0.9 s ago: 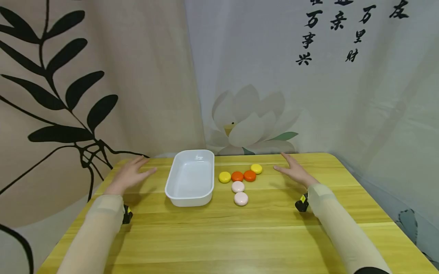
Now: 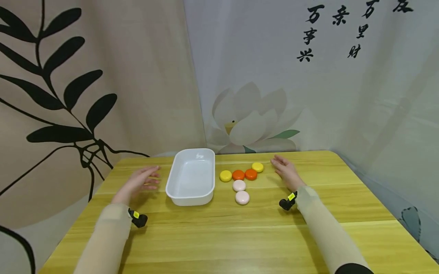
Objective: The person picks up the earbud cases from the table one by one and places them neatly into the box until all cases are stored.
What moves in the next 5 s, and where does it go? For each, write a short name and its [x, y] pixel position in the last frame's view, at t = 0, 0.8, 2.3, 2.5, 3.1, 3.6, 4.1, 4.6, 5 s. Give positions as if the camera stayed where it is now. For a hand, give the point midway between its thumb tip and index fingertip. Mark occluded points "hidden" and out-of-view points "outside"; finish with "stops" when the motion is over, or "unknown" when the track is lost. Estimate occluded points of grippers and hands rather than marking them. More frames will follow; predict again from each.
round yellow earbud case: [257, 167] [257, 167] [258, 167] [257, 167] [258, 167] [259, 166] [260, 162] [262, 158] [262, 156]
left hand: [155, 167] [163, 176] stops
right hand: [270, 158] [262, 160] [254, 166] [254, 166] [253, 166] [255, 165] [255, 162] [258, 158] [258, 155]

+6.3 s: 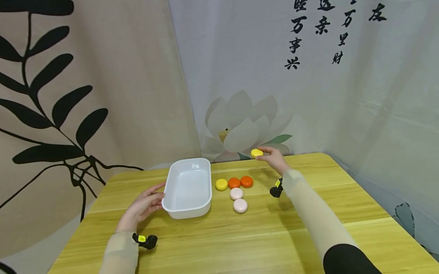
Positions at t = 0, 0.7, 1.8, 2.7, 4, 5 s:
round yellow earbud case: [257, 153] [254, 149] [249, 147] [243, 145] [232, 144] [222, 142]
right hand: [253, 152] [250, 148] [245, 146] [238, 145] [228, 144] [218, 141]

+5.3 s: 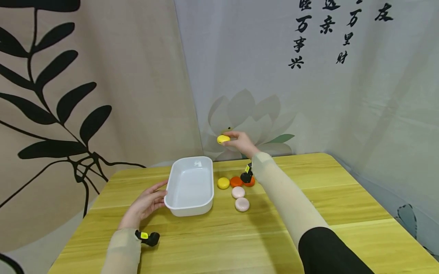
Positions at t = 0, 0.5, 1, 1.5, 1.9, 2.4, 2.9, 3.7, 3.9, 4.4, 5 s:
round yellow earbud case: [223, 139] [220, 138] [217, 139] [216, 139] [211, 141] [206, 143] [204, 145] [197, 148] [197, 148] [195, 149] [192, 149]
right hand: [218, 139] [216, 138] [213, 138] [211, 139] [206, 140] [202, 143] [199, 145] [194, 147] [193, 148] [191, 149] [188, 149]

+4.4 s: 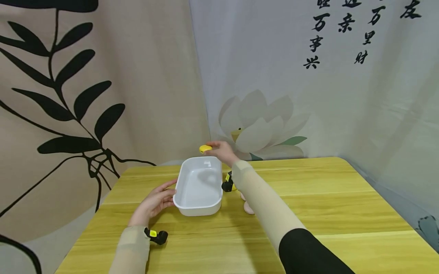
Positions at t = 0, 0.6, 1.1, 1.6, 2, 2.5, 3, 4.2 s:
round yellow earbud case: [205, 148] [202, 149] [198, 152] [198, 154] [197, 154] [197, 156] [196, 159] [195, 165]
right hand: [201, 149] [198, 149] [194, 152] [193, 154] [192, 154] [192, 156] [191, 158] [190, 165]

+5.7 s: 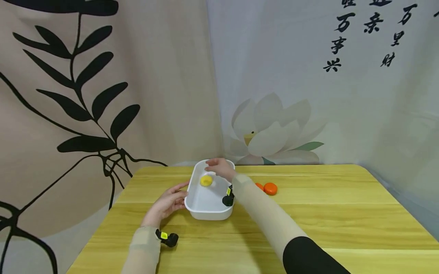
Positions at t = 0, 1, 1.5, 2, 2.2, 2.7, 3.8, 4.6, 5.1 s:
right hand: [201, 166] [254, 164] [273, 172] [270, 180] [268, 182] [265, 185] [265, 187] [268, 183] [270, 182]

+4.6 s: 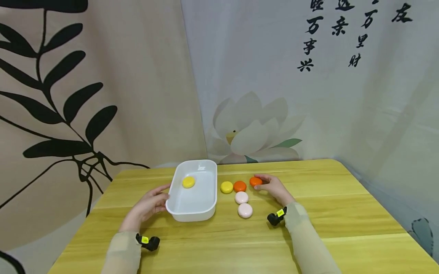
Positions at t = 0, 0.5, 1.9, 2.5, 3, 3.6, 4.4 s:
round orange earbud case: [256, 182] [257, 181] [262, 165] [264, 162] [265, 160] [266, 157] [263, 153]
right hand: [250, 180] [251, 179] [257, 164] [259, 161] [259, 159] [260, 156] [258, 153]

